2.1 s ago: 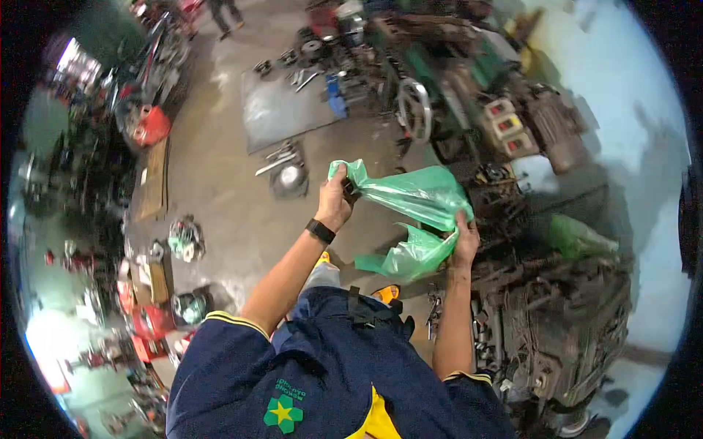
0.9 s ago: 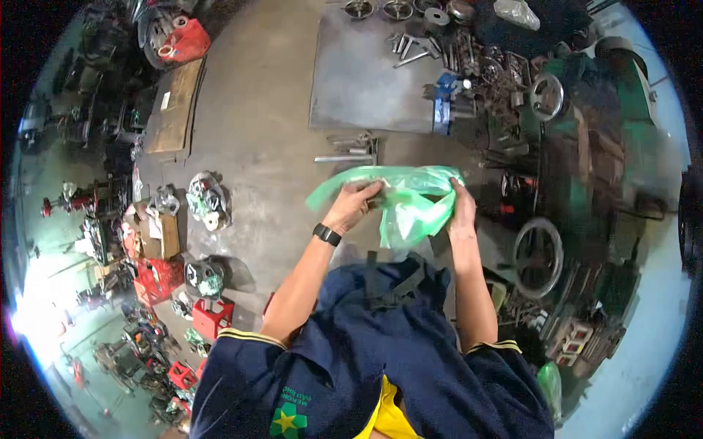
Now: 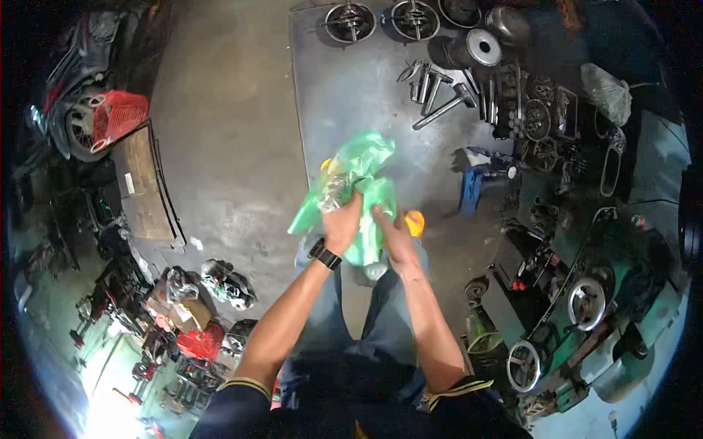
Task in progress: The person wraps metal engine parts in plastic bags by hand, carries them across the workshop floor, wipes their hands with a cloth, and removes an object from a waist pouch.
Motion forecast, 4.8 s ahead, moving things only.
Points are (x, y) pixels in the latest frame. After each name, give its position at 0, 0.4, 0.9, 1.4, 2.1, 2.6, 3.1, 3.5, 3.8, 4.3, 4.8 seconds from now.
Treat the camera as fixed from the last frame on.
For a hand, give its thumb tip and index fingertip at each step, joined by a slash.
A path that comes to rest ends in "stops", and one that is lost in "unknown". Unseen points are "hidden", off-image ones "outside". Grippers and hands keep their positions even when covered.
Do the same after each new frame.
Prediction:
green plastic bag: (346, 173) (345, 81) (353, 91) (349, 90) (347, 82) (351, 96) (353, 91) (347, 91) (358, 82) (360, 76) (350, 81)
green plastic bag: (373, 225) (414, 148) (452, 87) (448, 93) stops
left hand: (356, 200)/(351, 191) (324, 97)/(324, 102) (334, 107)/(331, 105) (342, 99)/(343, 97) (315, 96)/(315, 99) (340, 92)/(339, 82) (339, 94)/(339, 90) (316, 77)/(322, 77) (339, 84)/(341, 82) (339, 84)/(342, 83) (331, 86)/(335, 86)
right hand: (374, 209)/(387, 201) (431, 135)/(433, 135) (439, 100)/(455, 99) (362, 92)/(362, 88) (385, 70)/(382, 66) (359, 72)/(357, 73) (378, 64)/(379, 61) (369, 99)/(367, 96) (386, 38)/(386, 35) (396, 16)/(398, 12) (401, 8)/(411, 4)

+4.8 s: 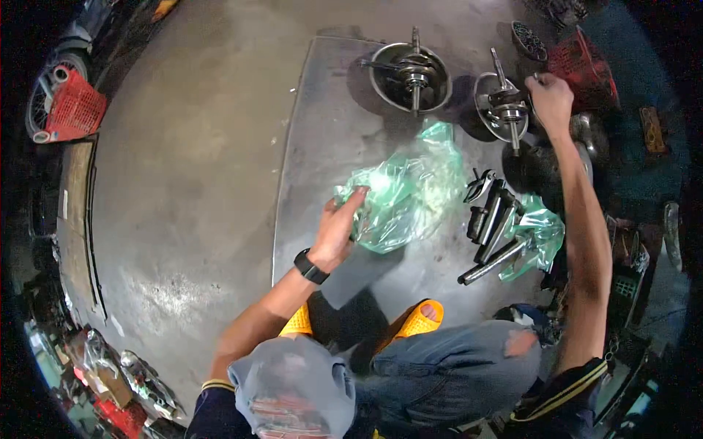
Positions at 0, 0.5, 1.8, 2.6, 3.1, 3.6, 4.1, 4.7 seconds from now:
green plastic bag: (404, 192) (365, 181) (344, 208) (355, 234) (369, 193) (402, 205) (432, 166) (416, 162)
steel crankshaft with connecting rod: (507, 103) (254, 157) (365, 197) (368, 200) (396, 206) (398, 213) (391, 208) (381, 201)
left hand: (361, 192)/(368, 193) (304, 196)/(318, 195) (287, 169)/(291, 179) (344, 177)/(337, 145) (397, 203)/(390, 194) (379, 213)/(370, 204) (390, 214)/(376, 207) (395, 206)/(393, 194)
right hand: (530, 77)/(539, 76) (289, 104)/(303, 82) (397, 205)/(394, 193) (389, 205)/(390, 191) (448, 182)/(447, 164) (467, 185)/(461, 178) (503, 153)/(512, 144) (492, 146)/(484, 127)

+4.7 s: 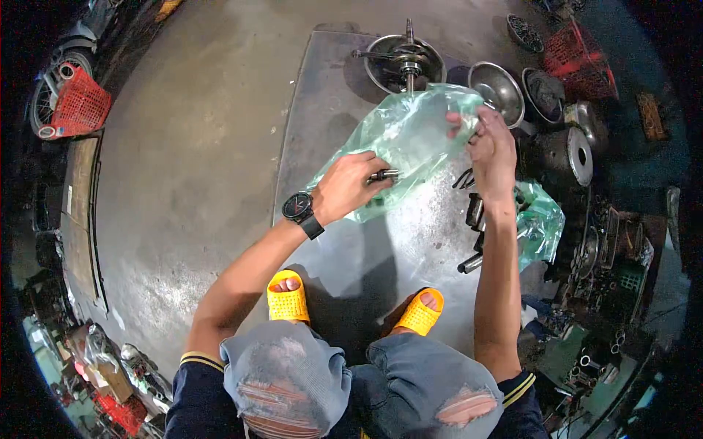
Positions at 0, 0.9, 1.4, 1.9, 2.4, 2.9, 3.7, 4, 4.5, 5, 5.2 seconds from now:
green plastic bag: (406, 137) (374, 175) (366, 190) (341, 195) (367, 166) (361, 175) (370, 180) (378, 170) (365, 180) stops
steel crankshaft with connecting rod: (373, 177) (380, 178) (376, 183) (368, 188) (368, 188) (368, 188) (368, 188) (368, 188) (368, 188) (368, 188) (373, 192)
left hand: (388, 183)/(385, 171) (370, 173)/(376, 156) (389, 175)/(373, 167) (355, 138)/(350, 126) (367, 124)/(364, 130) (396, 125)/(394, 106) (369, 135)/(379, 123) (376, 124)/(392, 114) (318, 216)/(316, 211) (322, 206)/(320, 203) (332, 181)/(331, 179)
right hand: (480, 117)/(471, 101) (386, 173)/(386, 154) (402, 159)/(400, 149) (381, 167)/(384, 154) (389, 119)/(399, 100) (372, 107)/(364, 98) (392, 110)/(388, 118) (395, 102)/(386, 117) (433, 141)/(429, 148) (379, 130)/(388, 125) (367, 151)/(371, 134)

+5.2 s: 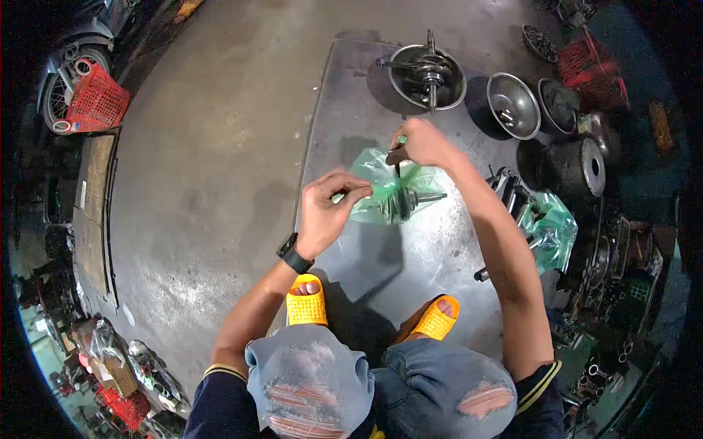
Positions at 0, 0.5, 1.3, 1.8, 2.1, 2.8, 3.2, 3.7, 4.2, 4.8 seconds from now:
green plastic bag: (390, 187) (370, 198) (373, 190) (390, 195) (383, 192) (371, 183) (380, 186) (381, 186) (395, 186) (416, 183)
steel crankshaft with connecting rod: (401, 200) (392, 217) (407, 205) (407, 205) (407, 205) (407, 205) (407, 205) (407, 205) (407, 205) (454, 201)
left hand: (361, 188)/(361, 186) (416, 180)/(414, 173) (407, 203)/(405, 200) (397, 174)/(388, 195) (402, 172)/(394, 189) (398, 194)/(401, 184) (396, 187)/(394, 172) (397, 186)/(397, 178) (393, 188)/(390, 185) (391, 168)/(393, 163)
right hand: (393, 159)/(396, 143) (401, 185)/(401, 177) (382, 142)/(378, 147) (444, 199)/(443, 192) (402, 197)/(406, 173) (409, 180)/(413, 177) (409, 190)/(405, 166) (415, 183)/(409, 168) (441, 173)/(440, 163) (432, 186)/(438, 179)

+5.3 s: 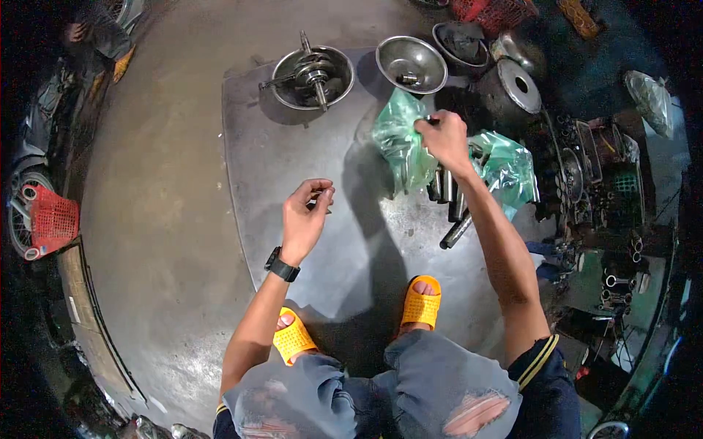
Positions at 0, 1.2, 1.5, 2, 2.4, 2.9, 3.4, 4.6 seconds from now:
green plastic bag: (506, 170) (386, 142) (301, 177) (296, 194) (273, 189) (272, 194) (288, 174) (325, 190)
left hand: (328, 191)/(329, 185) (327, 176)/(310, 154) (311, 167)/(311, 141) (243, 153)/(241, 154) (235, 161)/(231, 162) (227, 160)/(224, 164) (321, 201)/(311, 185) (282, 183)/(294, 192)
right hand: (422, 122)/(429, 130) (444, 96)/(439, 104) (362, 131)/(363, 137) (338, 210)/(315, 192) (340, 167)/(325, 173) (321, 201)/(317, 199) (313, 186)/(310, 181) (311, 93)/(310, 86)

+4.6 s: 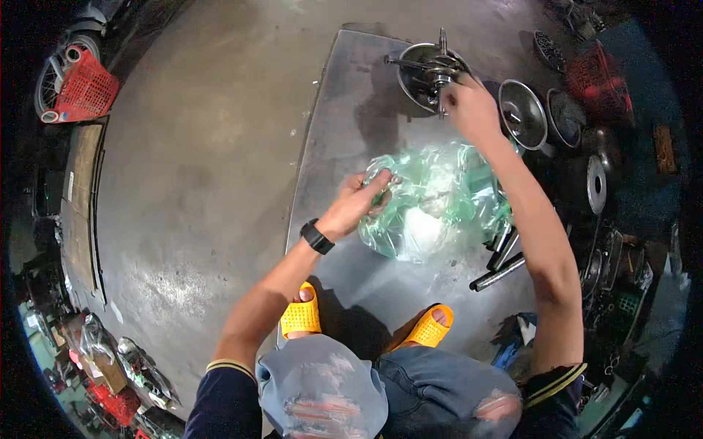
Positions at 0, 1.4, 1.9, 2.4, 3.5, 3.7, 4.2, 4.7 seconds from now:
green plastic bag: (428, 203) (344, 176) (316, 159) (360, 192) (397, 183) (417, 185) (410, 191) (417, 175)
steel crankshaft with connecting rod: (440, 72) (294, 156) (351, 187) (371, 212) (415, 201) stops
left hand: (390, 175)/(394, 188) (287, 164)/(304, 165) (261, 117)/(274, 123) (352, 204)/(363, 211) (336, 165)/(350, 162) (376, 169)/(392, 139) (451, 170)/(440, 164) (399, 122)/(431, 137)
right hand: (448, 101)/(449, 93) (323, 130)/(325, 121) (386, 179)/(384, 174) (412, 179)/(408, 169) (486, 246)/(489, 234) (491, 206)/(495, 194) (458, 146)/(453, 125) (466, 141)/(467, 135)

